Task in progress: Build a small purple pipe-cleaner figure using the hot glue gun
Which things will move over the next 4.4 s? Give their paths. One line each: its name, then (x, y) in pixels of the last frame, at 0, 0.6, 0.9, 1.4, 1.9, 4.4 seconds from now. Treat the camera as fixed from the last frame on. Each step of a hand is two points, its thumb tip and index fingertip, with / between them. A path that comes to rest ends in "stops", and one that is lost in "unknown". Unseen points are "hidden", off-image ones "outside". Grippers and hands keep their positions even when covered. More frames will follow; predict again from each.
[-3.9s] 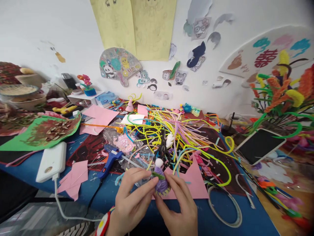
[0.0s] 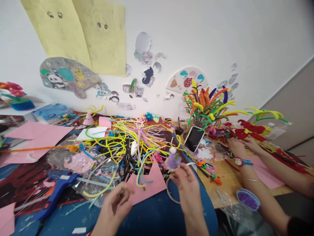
purple pipe-cleaner cone hat: (173, 160) (135, 190) (141, 193) (183, 151) (178, 159) (178, 159)
metal hair clip: (192, 178) (192, 178) (192, 178) (190, 178) (188, 178) (111, 203)
left hand: (129, 198)/(133, 193) (134, 203)/(140, 185) (139, 209)/(146, 191) (135, 178)/(137, 186) (135, 174)/(137, 174) unknown
right hand: (177, 168)/(180, 165) (142, 204)/(144, 202) (146, 202)/(146, 201) (187, 157)/(186, 161) (188, 172)/(184, 171) (107, 205)/(106, 212)

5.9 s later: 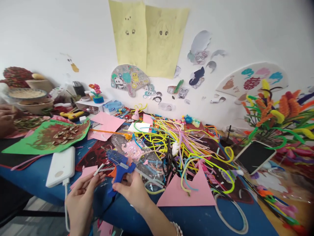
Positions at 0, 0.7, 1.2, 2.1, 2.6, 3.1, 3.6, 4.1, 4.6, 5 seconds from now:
metal hair clip: (99, 170) (106, 172) (119, 183) (115, 179) (90, 164) (95, 167) (98, 168) (98, 169) (93, 169) (96, 168)
blue hot glue gun: (121, 167) (128, 162) (136, 168) (140, 167) (128, 170) (127, 172) (126, 173) (126, 172) (128, 172) (125, 176)
left hand: (99, 173)/(95, 172) (106, 177)/(105, 177) (116, 187)/(115, 184) (110, 183)/(109, 181) (86, 172)/(85, 169) (88, 173)/(89, 169) (90, 174)/(92, 170) (90, 174)/(89, 170) (85, 175)/(84, 172) (89, 175)/(88, 171)
right hand: (111, 182)/(119, 167) (119, 176)/(126, 167) (123, 175)/(126, 173) (129, 170)/(129, 169) (123, 173)/(119, 184) (125, 176)/(121, 189) (124, 176)/(119, 190) (124, 175)/(122, 188) (125, 176)/(121, 189) (122, 180)/(118, 192)

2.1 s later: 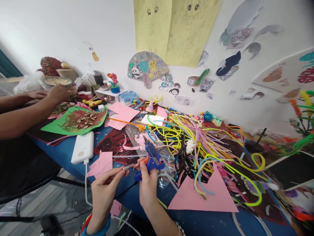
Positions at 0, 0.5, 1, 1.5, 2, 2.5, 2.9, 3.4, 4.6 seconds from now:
metal hair clip: (129, 167) (107, 150) (111, 154) (114, 155) (113, 155) (109, 155) (112, 154) (111, 155) hidden
blue hot glue gun: (152, 160) (140, 161) (140, 163) (138, 163) (139, 163) (140, 163) (137, 166) (139, 164) (139, 162)
left hand: (124, 170)/(122, 168) (103, 156)/(102, 154) (105, 158)/(106, 155) (107, 159)/(108, 156) (106, 159)/(106, 155) (102, 159)/(101, 156) (106, 160)/(105, 156) (105, 160)/(104, 156) unknown
right hand: (142, 161)/(141, 160) (137, 163)/(132, 173) (139, 167)/(133, 178) (137, 167)/(132, 179) (137, 166)/(134, 177) (138, 167)/(133, 178) (135, 171)/(130, 180) (138, 168)/(132, 178) (135, 164)/(134, 174)

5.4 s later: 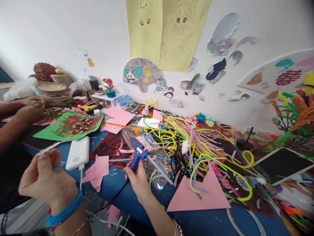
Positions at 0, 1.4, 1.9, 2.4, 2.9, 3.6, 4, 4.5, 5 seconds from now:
purple pipe-cleaner cone hat: (253, 181) (253, 181) (249, 180) (280, 184) (265, 177) (270, 175) (272, 177) (268, 177) (265, 176)
metal hair clip: (50, 148) (135, 159) (208, 185) (230, 193) (262, 195) (264, 185) (264, 187) (260, 187) (259, 188)
blue hot glue gun: (138, 150) (123, 150) stops
left hand: (53, 156)/(44, 155) (131, 158)/(127, 157) (203, 182)/(200, 181) (225, 187)/(222, 187) (259, 188)/(254, 190) (258, 180)/(253, 180) (259, 181)/(252, 180) (256, 177)/(251, 180) (255, 178)/(250, 179)
right hand: (126, 167)/(130, 161) (266, 227)/(271, 202) (258, 185)/(258, 175) (302, 181)/(283, 175) (289, 170)/(276, 168) (301, 171)/(286, 167) (303, 173)/(287, 168) (297, 173)/(285, 170) (292, 171)/(279, 166)

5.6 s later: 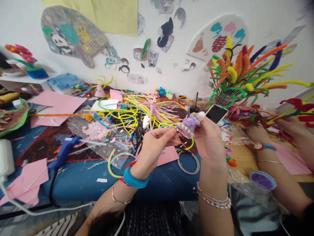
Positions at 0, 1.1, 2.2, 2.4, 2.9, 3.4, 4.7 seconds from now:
purple pipe-cleaner cone hat: (189, 125) (183, 128) (183, 129) (183, 129) (185, 140) (176, 144) (168, 144)
left hand: (179, 128)/(179, 134) (171, 136)/(171, 138) (170, 136)/(170, 139) (169, 135)/(170, 139) (161, 142)/(159, 138) (153, 148)/(158, 144) (140, 142)/(143, 138)
right hand: (197, 115)/(193, 115) (187, 118)/(184, 120) (187, 120)/(184, 120) (187, 120)/(184, 120) (190, 127)/(184, 128) (181, 135)/(176, 134) (173, 136)/(171, 134)

